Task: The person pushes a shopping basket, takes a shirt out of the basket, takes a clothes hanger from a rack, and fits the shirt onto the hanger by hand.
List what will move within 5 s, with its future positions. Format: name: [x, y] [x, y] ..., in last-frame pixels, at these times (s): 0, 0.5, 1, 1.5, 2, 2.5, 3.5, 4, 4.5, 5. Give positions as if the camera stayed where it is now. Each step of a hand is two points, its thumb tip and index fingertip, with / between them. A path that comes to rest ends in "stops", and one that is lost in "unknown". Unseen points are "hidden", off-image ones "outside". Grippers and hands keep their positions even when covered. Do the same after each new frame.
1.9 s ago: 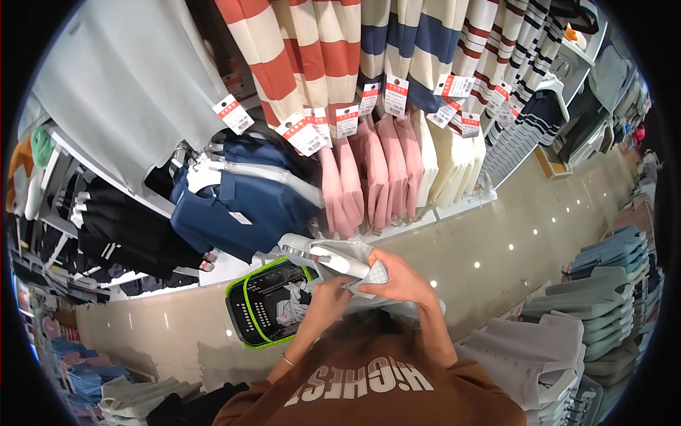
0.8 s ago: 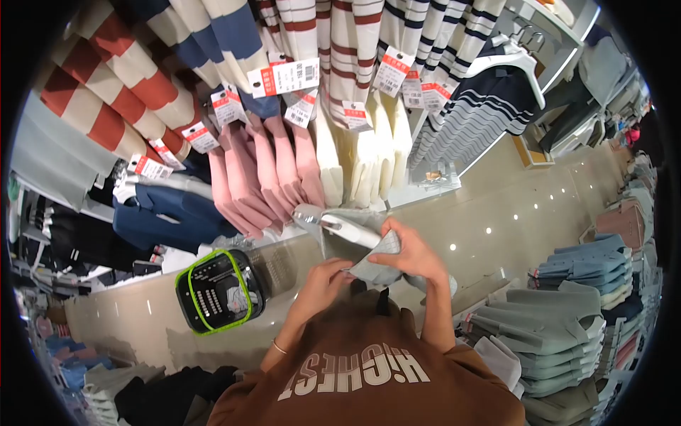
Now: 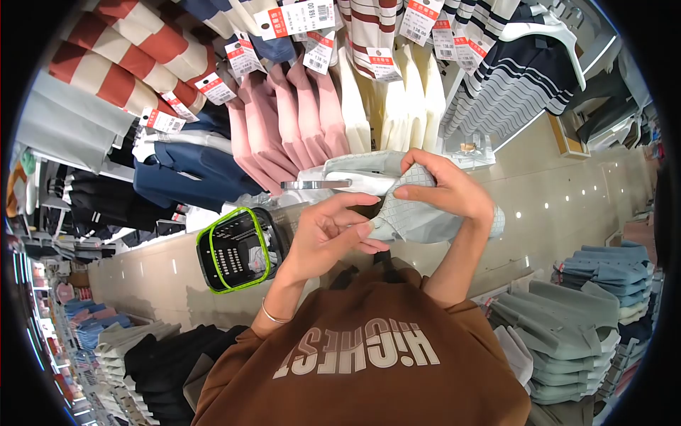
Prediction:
light grey polo shirt: [410, 213] [417, 217] [409, 202] [424, 196] [464, 172] [513, 145] [552, 115] [565, 113] [575, 114] [582, 118]
white clothes hanger with metal hook: [362, 185] [362, 190] [370, 190] [385, 188] [423, 158] [489, 129] [536, 106] [548, 109] [561, 108] [570, 112]
left hand: [366, 228]/[373, 199] [371, 225]/[363, 204] [383, 207]/[366, 194] [401, 208]/[389, 196] [453, 180]/[444, 168] [505, 146]/[495, 135] [552, 115]/[542, 105] [568, 114]/[561, 109] [576, 114]/[569, 110] [582, 118]/[575, 115]
right hand: [400, 194]/[407, 176] [394, 196]/[400, 178] [400, 219]/[398, 178] [414, 207]/[410, 175] [462, 182]/[447, 154] [513, 150]/[498, 135] [552, 121]/[542, 112] [567, 123]/[552, 109] [579, 122]/[564, 110] [584, 124]/[574, 113]

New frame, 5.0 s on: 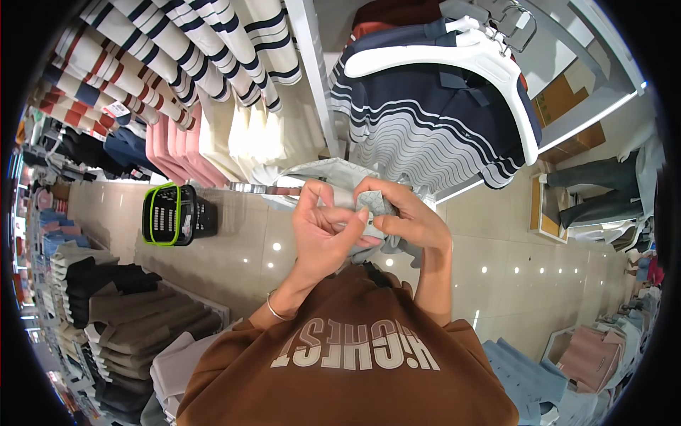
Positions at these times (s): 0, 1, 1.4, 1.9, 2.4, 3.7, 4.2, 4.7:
light grey polo shirt: [370, 211] [247, 228] [175, 232] [142, 237] [124, 214] [105, 187] [103, 194] [106, 189]
white clothes hanger with metal hook: [339, 196] [218, 191] [156, 205] [128, 215] [116, 194] [102, 169] [100, 172] [108, 165]
left hand: [361, 212]/[332, 204] [228, 232]/[221, 215] [163, 230]/[161, 221] [137, 237]/[134, 231] [120, 217]/[115, 212] [103, 190]/[105, 182] [101, 190]/[104, 184] [99, 192]/[102, 189]
right hand: [377, 221]/[360, 199] [238, 215]/[248, 183] [172, 233]/[168, 202] [140, 233]/[136, 209] [126, 206]/[121, 187] [104, 186]/[105, 169] [101, 193]/[103, 171] [110, 180]/[111, 168]

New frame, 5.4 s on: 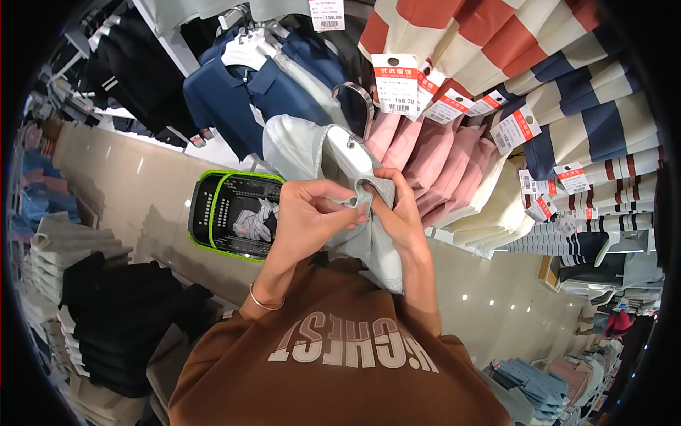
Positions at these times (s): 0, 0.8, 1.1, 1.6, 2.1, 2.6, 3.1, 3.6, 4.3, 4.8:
light grey polo shirt: [364, 218] [366, 206] [361, 204] [360, 206] [355, 204] [367, 209] [376, 211] [370, 211] [378, 213] [379, 216]
white clothes hanger with metal hook: [351, 155] [356, 148] [343, 154] [336, 157] [327, 156] [353, 148] [374, 142] [368, 140] [373, 145] [381, 148]
left hand: [358, 209]/[355, 200] [363, 208]/[354, 203] [364, 219]/[354, 216] [365, 219]/[355, 219] [355, 206]/[334, 214] [357, 203]/[346, 201] [346, 212]/[356, 184] [338, 205]/[336, 200] [350, 210]/[348, 200] [350, 210]/[348, 202]
right hand: [365, 196]/[373, 175] [365, 209]/[382, 168] [368, 202]/[371, 177] [366, 194]/[363, 181] [359, 193]/[358, 179] [382, 189]/[380, 173] [401, 198]/[401, 168] [406, 190]/[396, 162] [390, 198]/[396, 169] [414, 183]/[404, 171]

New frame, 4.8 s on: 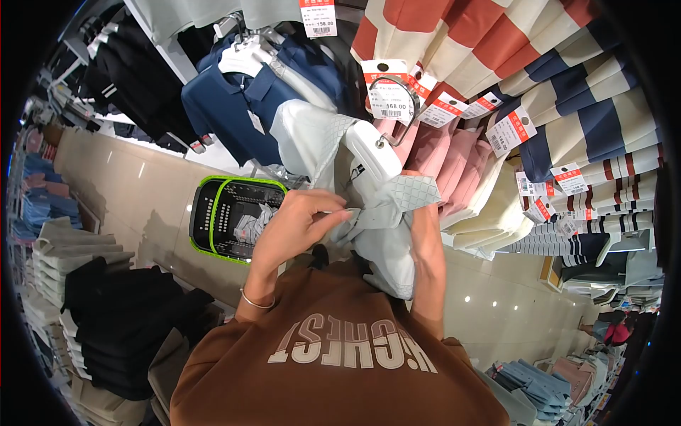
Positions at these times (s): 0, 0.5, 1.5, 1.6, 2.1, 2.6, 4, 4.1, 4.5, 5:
light grey polo shirt: [372, 222] [367, 226] [358, 232] [358, 234] [361, 238] [354, 238] [348, 222] stops
white clothes hanger with metal hook: [373, 154] [387, 158] [368, 166] [374, 165] [380, 173] [378, 175] [360, 170] [364, 167] [361, 170] [358, 173]
left hand: [344, 216]/[342, 208] [321, 213]/[321, 185] [306, 210]/[324, 188] [299, 206]/[318, 183] [303, 198]/[314, 181] [299, 184]/[289, 187] [340, 192]/[336, 187] [341, 193]/[338, 190] [339, 185]/[341, 182] [331, 174]/[340, 183]
right hand: [407, 188]/[397, 177] [431, 192]/[412, 176] [418, 197]/[398, 181] [426, 198]/[404, 181] [427, 210]/[408, 187] [398, 238]/[400, 195] [381, 229]/[377, 191] [383, 226]/[382, 187] [385, 231]/[381, 192] [383, 234]/[380, 195]

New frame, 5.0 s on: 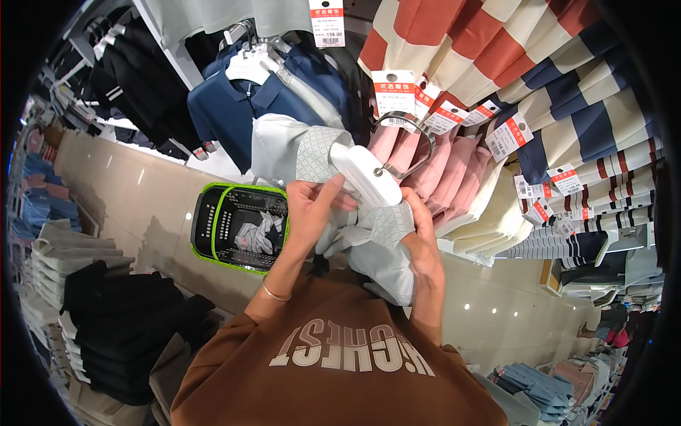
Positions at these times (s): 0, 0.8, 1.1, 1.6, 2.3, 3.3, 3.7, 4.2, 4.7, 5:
light grey polo shirt: [360, 224] [360, 224] [359, 224] [358, 225] [354, 223] [363, 225] [364, 227] [353, 246] [357, 245] [369, 226]
white clothes hanger with metal hook: [367, 177] [369, 178] [366, 180] [360, 181] [370, 176] [397, 176] [378, 188] [366, 227] [358, 213] [387, 188]
left hand: [341, 177]/[349, 187] [340, 186]/[348, 191] [341, 189]/[345, 188] [338, 184]/[340, 172] [344, 193]/[339, 183] [350, 232]/[354, 203] [317, 210]/[320, 194] [299, 217]/[305, 200] [335, 221]/[332, 205] [323, 191]/[330, 161]
right hand: [392, 235]/[388, 198] [393, 235]/[388, 197] [389, 235]/[386, 198] [385, 237]/[382, 199] [391, 229]/[389, 192] [430, 207]/[413, 190] [412, 213]/[405, 204] [412, 240]/[402, 218] [385, 209]/[379, 198] [414, 187]/[405, 177]

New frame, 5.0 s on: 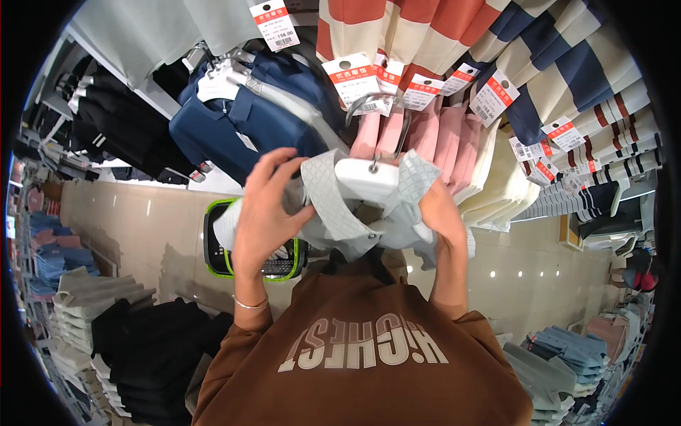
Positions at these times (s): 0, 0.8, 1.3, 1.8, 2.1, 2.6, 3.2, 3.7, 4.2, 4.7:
light grey polo shirt: [356, 224] [383, 201] [372, 212] [355, 219] [347, 220] [341, 224] [342, 225] [342, 223] [344, 219] [350, 219]
white clothes hanger with metal hook: [368, 180] [355, 136] [354, 142] [335, 171] [321, 172] [315, 185] [319, 186] [322, 179] [329, 175] [336, 168]
left hand: [304, 197]/[304, 166] [296, 196]/[307, 178] [273, 197]/[287, 185] [272, 223]/[276, 195] [258, 225]/[273, 202] [274, 186]/[285, 189] [277, 185]/[284, 194] [284, 175]/[294, 182] [297, 183]/[300, 194] [296, 182]/[303, 188]
right hand: [396, 174]/[386, 165] [398, 118]/[399, 126] [406, 120]/[390, 120] [373, 149]/[366, 164] [359, 155]/[365, 161] [345, 176]/[355, 174] [345, 187]/[357, 172] [341, 196]/[359, 172] [336, 199]/[359, 173] [349, 189]/[363, 168]

